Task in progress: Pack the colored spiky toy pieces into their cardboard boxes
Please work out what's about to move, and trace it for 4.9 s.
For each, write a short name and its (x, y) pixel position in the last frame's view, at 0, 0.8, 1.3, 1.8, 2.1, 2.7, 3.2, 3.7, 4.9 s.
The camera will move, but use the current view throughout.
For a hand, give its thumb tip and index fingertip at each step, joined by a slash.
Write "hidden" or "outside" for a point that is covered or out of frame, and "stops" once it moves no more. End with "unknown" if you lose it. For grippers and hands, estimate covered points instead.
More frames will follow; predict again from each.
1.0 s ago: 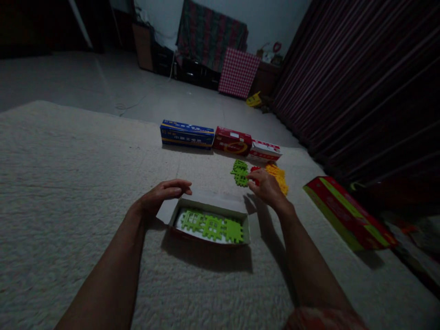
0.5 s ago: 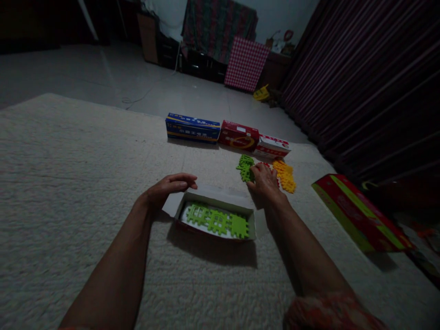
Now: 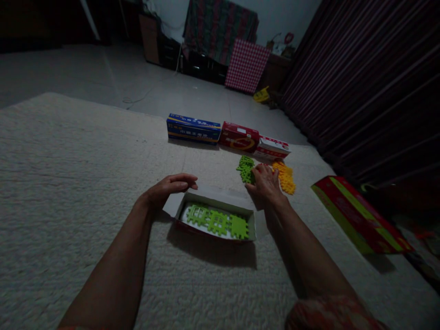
green spiky toy piece: (247, 176) (212, 204) (197, 213) (190, 215) (192, 215) stops
green spiky toy piece: hidden hidden hidden hidden hidden (247, 175) (246, 173) (247, 175) (249, 189)
right hand: (249, 182)/(251, 174) (212, 213)/(213, 194) (197, 224)/(196, 204) (200, 217)/(193, 217) (207, 214)/(201, 221) (257, 173)/(252, 163) (255, 165)/(250, 159) (248, 181)/(249, 168) (249, 195)/(247, 184)

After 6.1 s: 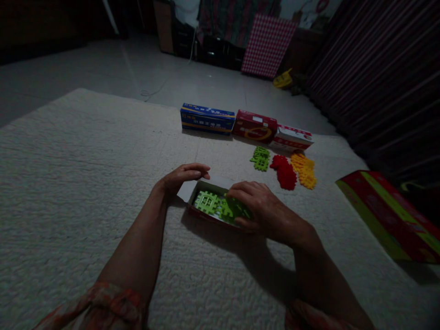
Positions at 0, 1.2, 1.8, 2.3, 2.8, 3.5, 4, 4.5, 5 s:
green spiky toy piece: (261, 163) (261, 163) (260, 162) (260, 163) (261, 165) (262, 171) (262, 175) (266, 173) (251, 207)
right hand: (238, 217)/(225, 201) (263, 168)/(263, 157) (268, 156)/(266, 150) (269, 156)/(265, 153) (262, 170)/(261, 158) (262, 181)/(260, 175) (262, 180)/(261, 179) (266, 176)/(265, 171) (257, 218)/(251, 206)

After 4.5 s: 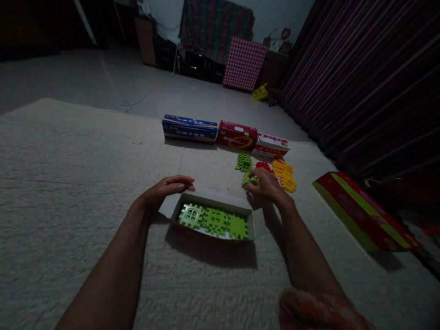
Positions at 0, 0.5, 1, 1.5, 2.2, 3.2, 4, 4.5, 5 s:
green spiky toy piece: (250, 181) (237, 217) (237, 226) stops
stack of green spiky toy pieces: (244, 162) (244, 162) (244, 162) (244, 162) (243, 161) (242, 163) (240, 165) (238, 166) (238, 176)
right hand: (251, 183)/(249, 178) (243, 228)/(236, 217) (245, 232)/(240, 223) (255, 173)/(251, 173) (240, 166)/(238, 152) (239, 173)/(236, 154) (239, 172)/(233, 160) (239, 173)/(233, 163) (241, 182)/(234, 172)

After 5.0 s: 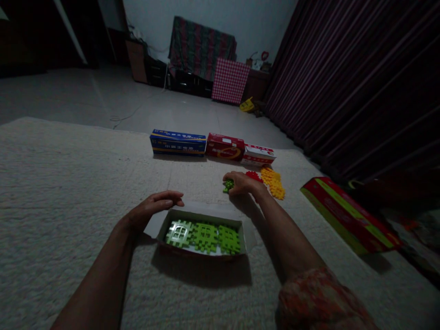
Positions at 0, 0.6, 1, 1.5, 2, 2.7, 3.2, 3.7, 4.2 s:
stack of green spiky toy pieces: (228, 186) (232, 196) stops
green spiky toy piece: hidden hidden hidden (240, 204) (243, 208) (254, 211) (201, 229) (178, 234) (178, 235)
right hand: (232, 193)/(224, 182) (232, 206)/(225, 188) (238, 204)/(228, 185) (247, 199)/(240, 191) (250, 207)/(246, 205) (255, 217)/(251, 204) (200, 245)/(196, 228) (182, 247)/(178, 230) (253, 194)/(252, 194)

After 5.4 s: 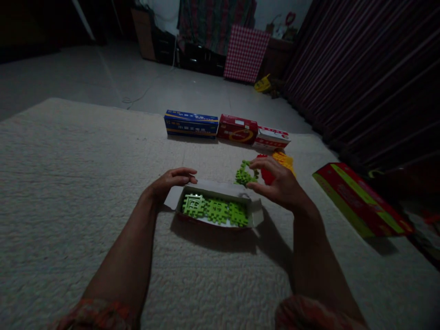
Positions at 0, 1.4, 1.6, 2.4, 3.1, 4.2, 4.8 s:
green spiky toy piece: (248, 172) (217, 209) stops
green spiky toy piece: hidden (243, 177) (244, 176) (245, 174) (239, 209) (238, 213) (238, 213)
green spiky toy piece: hidden hidden hidden hidden (247, 180) (243, 177) (251, 171)

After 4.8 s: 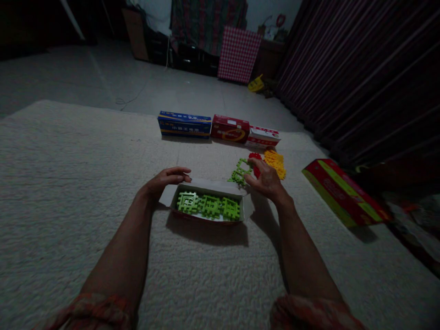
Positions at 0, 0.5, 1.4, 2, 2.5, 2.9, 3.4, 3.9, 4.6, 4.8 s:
green spiky toy piece: (243, 169) (194, 196) (186, 202) stops
green spiky toy piece: (238, 179) (238, 179) (238, 179) (240, 177) (229, 181) (215, 201) (212, 204) stops
green spiky toy piece: hidden hidden hidden hidden hidden (234, 180) (234, 180) (236, 181) (247, 174) (228, 203)
right hand: (246, 175)/(244, 162) (199, 208)/(187, 191) (246, 175)/(245, 169) (238, 181)/(237, 172) (230, 192)/(228, 175) (214, 214)/(211, 199) (247, 177)/(242, 170) (237, 187)/(229, 181) (247, 179)/(246, 170) (229, 204)/(225, 194)

